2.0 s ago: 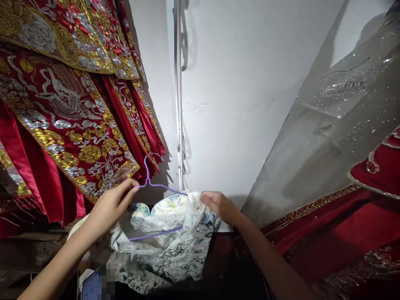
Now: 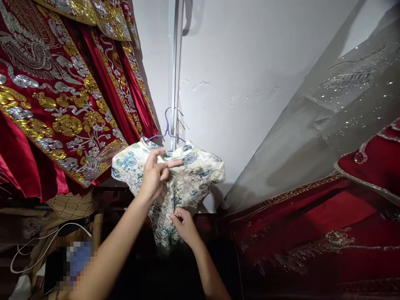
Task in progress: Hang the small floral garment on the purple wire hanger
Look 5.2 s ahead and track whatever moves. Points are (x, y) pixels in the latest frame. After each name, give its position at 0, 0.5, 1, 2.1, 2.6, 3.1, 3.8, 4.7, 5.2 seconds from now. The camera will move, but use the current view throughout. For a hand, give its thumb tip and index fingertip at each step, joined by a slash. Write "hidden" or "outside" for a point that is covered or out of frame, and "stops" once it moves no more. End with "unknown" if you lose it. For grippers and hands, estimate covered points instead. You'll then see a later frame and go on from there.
small floral garment: (170, 187) (168, 186) (167, 182) (176, 185) (172, 205) (161, 216) (164, 211) (172, 183) (176, 192)
left hand: (170, 167)/(165, 156) (175, 164)/(175, 145) (171, 168)/(169, 147) (134, 154)/(131, 161) (138, 174)/(141, 170) (166, 204)/(172, 195) (145, 205)/(136, 214) (134, 161)/(141, 154) (132, 144)/(130, 149)
right hand: (170, 216)/(177, 222) (185, 172)/(182, 162) (173, 154)/(173, 157) (215, 186)/(217, 188) (207, 193)/(208, 194) (177, 194)/(166, 203) (186, 171)/(180, 163) (210, 159)/(216, 140) (214, 165)/(215, 164)

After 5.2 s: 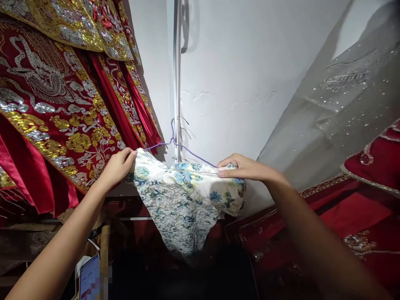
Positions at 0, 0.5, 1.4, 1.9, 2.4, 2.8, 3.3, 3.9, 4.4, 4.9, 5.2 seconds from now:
small floral garment: (184, 200) (181, 205) (175, 250) (140, 244) (175, 190) (169, 193) (162, 202) (181, 187) (180, 187) (175, 187) (175, 188)
purple wire hanger: (176, 154) (173, 154) (178, 208) (160, 189) (181, 147) (176, 159) stops
left hand: (138, 154)/(137, 158) (143, 160)/(142, 165) (191, 185)/(193, 188) (181, 168)/(185, 174) (142, 192)/(149, 190) (152, 208)/(151, 204) (155, 216)/(157, 213) (189, 230)/(188, 231) (186, 223)/(187, 229) (182, 227)/(182, 230) (176, 227)/(176, 229)

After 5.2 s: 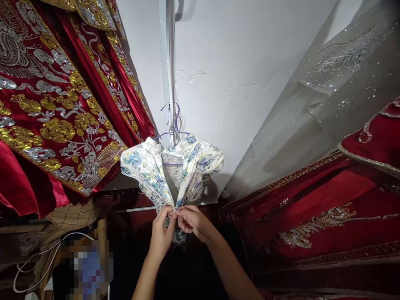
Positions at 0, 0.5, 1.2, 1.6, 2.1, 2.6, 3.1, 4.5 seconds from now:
small floral garment: (173, 178) (173, 176) (175, 174) (172, 176) (175, 177) (177, 179) (169, 176) (176, 203)
left hand: (177, 215)/(177, 217) (176, 215)/(176, 219) (182, 216)/(181, 221) (183, 214)/(182, 218) (179, 200)/(180, 196) (183, 157)/(183, 158) unknown
right hand: (177, 210)/(175, 219) (178, 213)/(180, 215) (184, 216)/(185, 221) (182, 178)/(179, 185) (184, 161)/(181, 171) (187, 166)/(187, 174) (178, 207)/(180, 216) (194, 157)/(188, 147)

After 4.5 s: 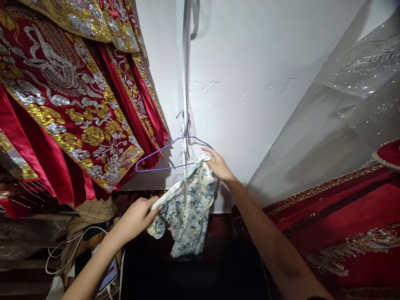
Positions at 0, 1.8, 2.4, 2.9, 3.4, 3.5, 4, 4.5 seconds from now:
small floral garment: (188, 207) (199, 197) (202, 188) (193, 237) (170, 217) (171, 210) (192, 194) (189, 179)
purple wire hanger: (181, 152) (187, 152) (201, 146) (188, 187) (158, 184) (161, 164) (185, 153) (190, 148)
left hand: (163, 207)/(161, 213) (157, 148)/(152, 149) (157, 149)/(160, 144) (193, 183)/(192, 176) (149, 167)/(149, 164) (149, 168)/(150, 160) (190, 204)/(192, 207) (194, 210)/(201, 211)

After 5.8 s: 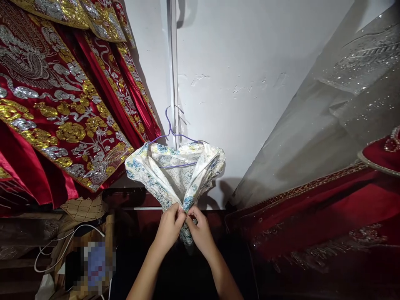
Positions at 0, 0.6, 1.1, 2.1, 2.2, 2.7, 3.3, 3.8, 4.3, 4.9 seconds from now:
small floral garment: (177, 179) (177, 179) (177, 185) (186, 190) (182, 192) (166, 221) (186, 227) (183, 218) (165, 206) (152, 195)
left hand: (185, 211)/(182, 220) (173, 152)/(174, 157) (178, 164)/(178, 173) (148, 155)/(151, 157) (144, 159)/(147, 161) (155, 195)/(159, 195) (183, 216)/(191, 199) (160, 219)/(159, 223) (137, 202)/(138, 199) (124, 155)/(128, 148)
right hand: (188, 214)/(189, 219) (188, 210)/(189, 214) (184, 161)/(180, 157) (228, 192)/(231, 192) (222, 191)/(225, 192) (184, 200)/(177, 213) (192, 209)/(184, 211) (196, 181)/(192, 179) (193, 176)/(192, 177) (184, 179)/(186, 185)

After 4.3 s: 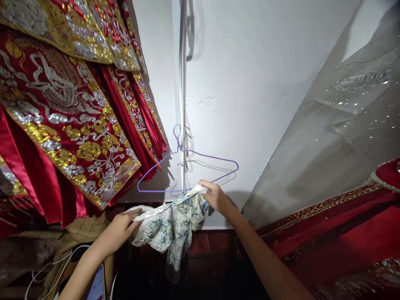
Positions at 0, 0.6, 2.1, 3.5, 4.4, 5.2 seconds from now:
small floral garment: (174, 223) (162, 211) (190, 201) (186, 207) (168, 206) (196, 193)
purple wire hanger: (184, 169) (182, 164) (179, 159) (199, 152) (185, 163) (185, 163)
left hand: (145, 219)/(146, 216) (134, 170)/(138, 162) (146, 168)/(146, 172) (153, 189)/(166, 189) (161, 230)/(157, 220) (194, 234)/(197, 237)
right hand: (202, 191)/(201, 192) (194, 195)/(196, 201) (236, 165)/(226, 163) (219, 178)/(223, 149) (189, 211)/(192, 225) (192, 197)/(191, 208)

